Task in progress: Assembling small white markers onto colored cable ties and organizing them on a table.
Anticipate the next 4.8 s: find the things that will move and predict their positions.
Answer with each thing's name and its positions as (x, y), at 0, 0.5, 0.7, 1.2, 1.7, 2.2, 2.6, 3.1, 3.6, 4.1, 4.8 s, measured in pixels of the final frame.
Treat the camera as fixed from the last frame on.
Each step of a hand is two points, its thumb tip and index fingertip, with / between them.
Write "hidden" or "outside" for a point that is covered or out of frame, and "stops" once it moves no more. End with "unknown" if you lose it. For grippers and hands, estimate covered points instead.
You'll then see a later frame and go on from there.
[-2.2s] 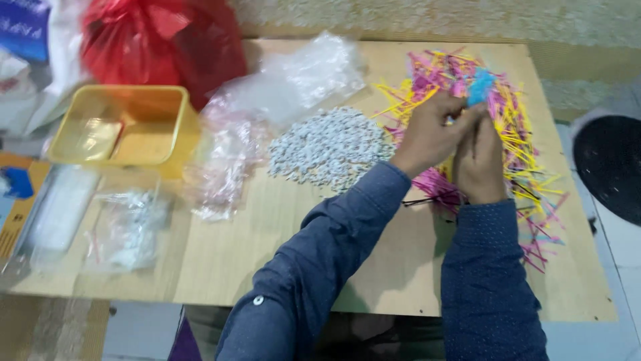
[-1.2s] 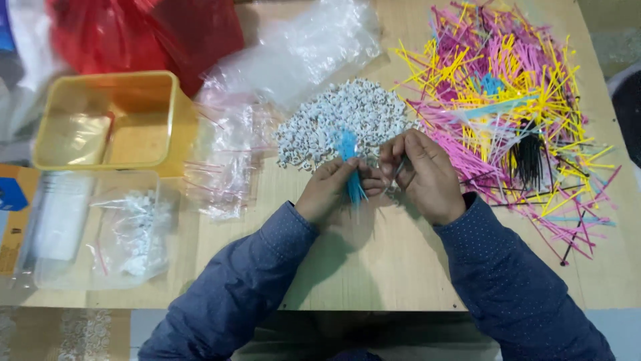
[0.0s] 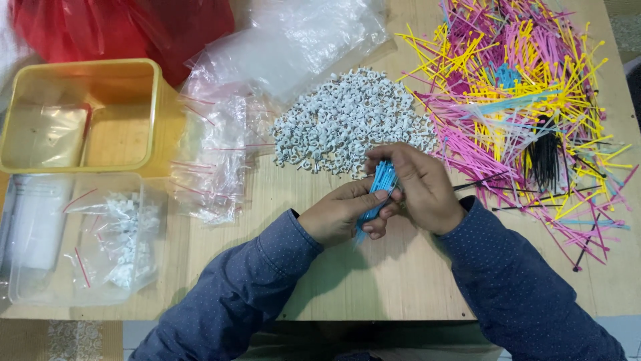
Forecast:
bundle of blue cable ties: (378, 193) (365, 185) (346, 167) (344, 168) (344, 164) (333, 157) (331, 154) (368, 178) (361, 171) stops
left hand: (387, 189)/(391, 199) (377, 177)/(385, 185) (353, 162)/(373, 164) (350, 165)/(371, 166) (361, 162)/(381, 178) (341, 149)/(354, 162) (344, 152)/(362, 145) (372, 189)/(374, 202) (367, 176)/(364, 198) (367, 174)/(367, 200) (369, 172)/(374, 195)
right hand: (395, 150)/(369, 152) (396, 165)/(378, 131) (394, 168)/(390, 127) (352, 205)/(351, 222) (347, 207)/(357, 219) (353, 211)/(358, 218) (378, 196)/(369, 194) (375, 186)/(376, 154) (381, 172)/(381, 168) (378, 178)/(377, 174) (375, 179)/(378, 178)

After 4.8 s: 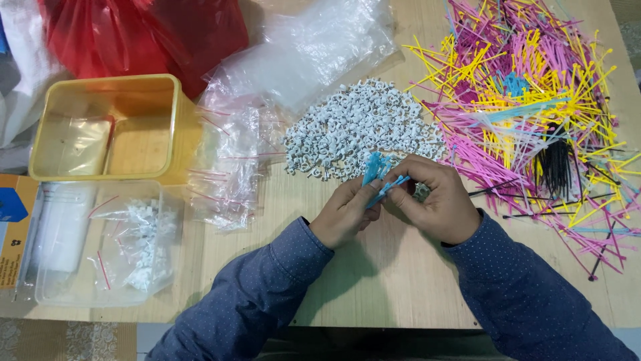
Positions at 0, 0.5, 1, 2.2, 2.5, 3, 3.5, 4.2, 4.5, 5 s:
bundle of blue cable ties: (375, 176) (355, 160) (348, 162) (378, 177) (379, 177) (378, 177) (381, 177) (357, 166) (375, 179) (378, 194)
left hand: (379, 178)/(384, 200) (359, 161)/(373, 184) (358, 157)/(368, 184) (378, 192)/(393, 195) (383, 191)/(397, 196) (381, 184)/(395, 196) (379, 189)/(389, 203) (364, 173)/(378, 186) (384, 185)/(388, 207) (391, 192)/(395, 209)
right hand: (385, 184)/(388, 183) (423, 149)/(420, 163) (393, 177)/(396, 182) (385, 180)/(390, 178) (389, 179)/(395, 178) (387, 181)/(392, 180) (438, 143)/(438, 144) (398, 179)/(395, 180) (397, 177)/(396, 182) (411, 194)/(387, 146)

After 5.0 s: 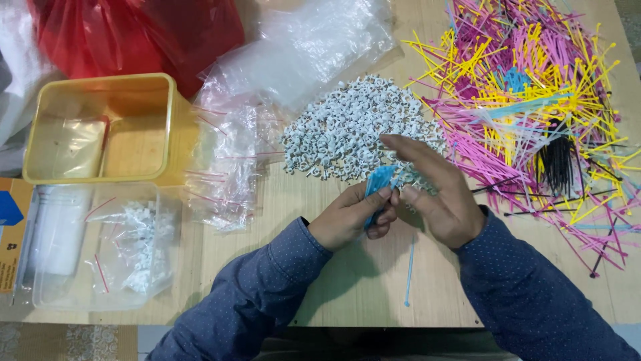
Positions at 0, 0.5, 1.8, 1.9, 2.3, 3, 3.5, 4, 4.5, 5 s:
bundle of blue cable ties: (376, 189) (347, 171) (348, 210) (348, 212) (345, 214) (337, 239) (332, 242) (331, 250) (347, 248) (348, 246)
left hand: (389, 187)/(393, 204) (354, 174)/(368, 151) (331, 149)/(354, 155) (339, 152)/(360, 158) (313, 142)/(343, 149) (310, 143)/(331, 151) (277, 236)/(291, 235) (367, 304)/(295, 244) (385, 279)/(326, 214) (383, 290)/(325, 225)
right hand: (409, 189)/(385, 140) (378, 189)/(358, 162) (356, 222)/(359, 249) (357, 223)/(364, 251) (359, 222)/(376, 254) (338, 269)/(353, 228) (351, 252)/(356, 245) (371, 242)/(372, 245) (515, 238)/(517, 239) (427, 285)/(418, 269)

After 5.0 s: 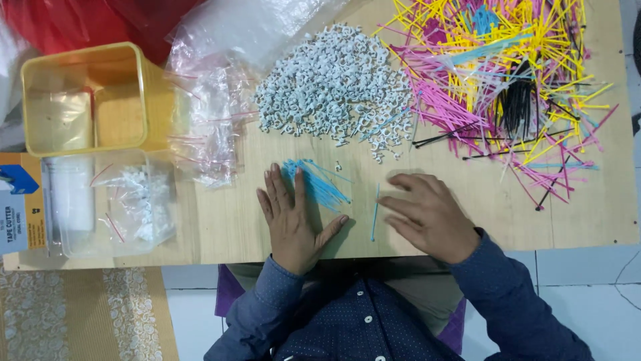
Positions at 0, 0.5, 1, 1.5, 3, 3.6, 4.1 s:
bundle of blue cable ties: (319, 186) (313, 181) (313, 181) (308, 185) (306, 185) (309, 185) (301, 188)
single blue cable tie: (376, 213) (361, 207) (346, 201) hidden hidden hidden hidden
left hand: (350, 221)/(296, 167) (341, 226)/(285, 176) (349, 220)/(282, 168) (323, 207)/(296, 169) (329, 218)/(278, 177) (344, 244)/(283, 169) (332, 217)/(284, 166)
right hand: (387, 214)/(379, 201) (339, 208)/(343, 208) (350, 201)/(347, 196) (352, 193)/(347, 182) (321, 193)/(319, 183) (322, 197)/(320, 187) (316, 194)/(308, 185)

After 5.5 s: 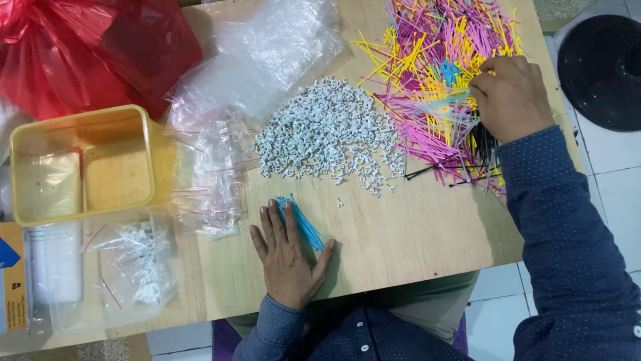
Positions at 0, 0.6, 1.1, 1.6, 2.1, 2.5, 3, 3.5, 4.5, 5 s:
small bunch of pale blue cable ties: (451, 99) (415, 153) (317, 220) hidden hidden hidden hidden hidden hidden hidden
small bunch of pale blue cable ties: hidden hidden hidden hidden (475, 99) (475, 99) (456, 97) (466, 90) (460, 94) (469, 93)
left hand: (333, 242)/(285, 204) (316, 241)/(275, 209) (309, 248)/(298, 226) (336, 253)/(262, 223) (323, 238)/(261, 209) (322, 237)/(264, 207) (321, 237)/(266, 206) (320, 236)/(268, 205) stops
right hand: (476, 86)/(476, 84) (435, 165)/(423, 155) (318, 205)/(316, 203) (391, 172)/(380, 147) (508, 104)/(505, 89) (491, 106)/(490, 97) (467, 97)/(464, 87) (479, 87)/(477, 85) (466, 102)/(469, 91) (474, 97)/(482, 89)

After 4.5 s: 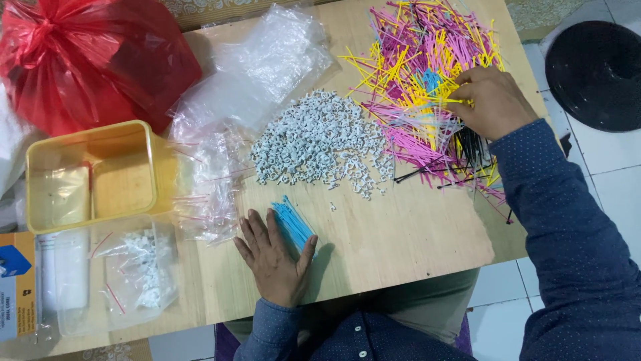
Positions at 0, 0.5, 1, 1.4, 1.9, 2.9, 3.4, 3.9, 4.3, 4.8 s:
small bunch of pale blue cable ties: (443, 100) (450, 99) (449, 94) (382, 154) (323, 218) (305, 215) (309, 219) (310, 222) (296, 215) (299, 183)
yellow cable tie: hidden hidden hidden hidden hidden (342, 205) (325, 224) (354, 186) hidden hidden
left hand: (314, 238)/(267, 210) (313, 237)/(267, 209) (306, 235)/(267, 209) (299, 239)/(277, 214) (319, 231)/(323, 219) (297, 233)/(309, 228) (302, 229)/(307, 215) (307, 229)/(318, 227) (289, 220)/(304, 219) (298, 198)/(300, 195)
right hand: (448, 107)/(452, 97) (454, 103)/(463, 95) (465, 96)/(471, 95) (396, 159)/(392, 154) (326, 216)/(324, 217) (356, 181)/(350, 176) (331, 199)/(326, 196) (370, 164)/(364, 157) (375, 141)/(372, 133) (303, 187)/(297, 178)

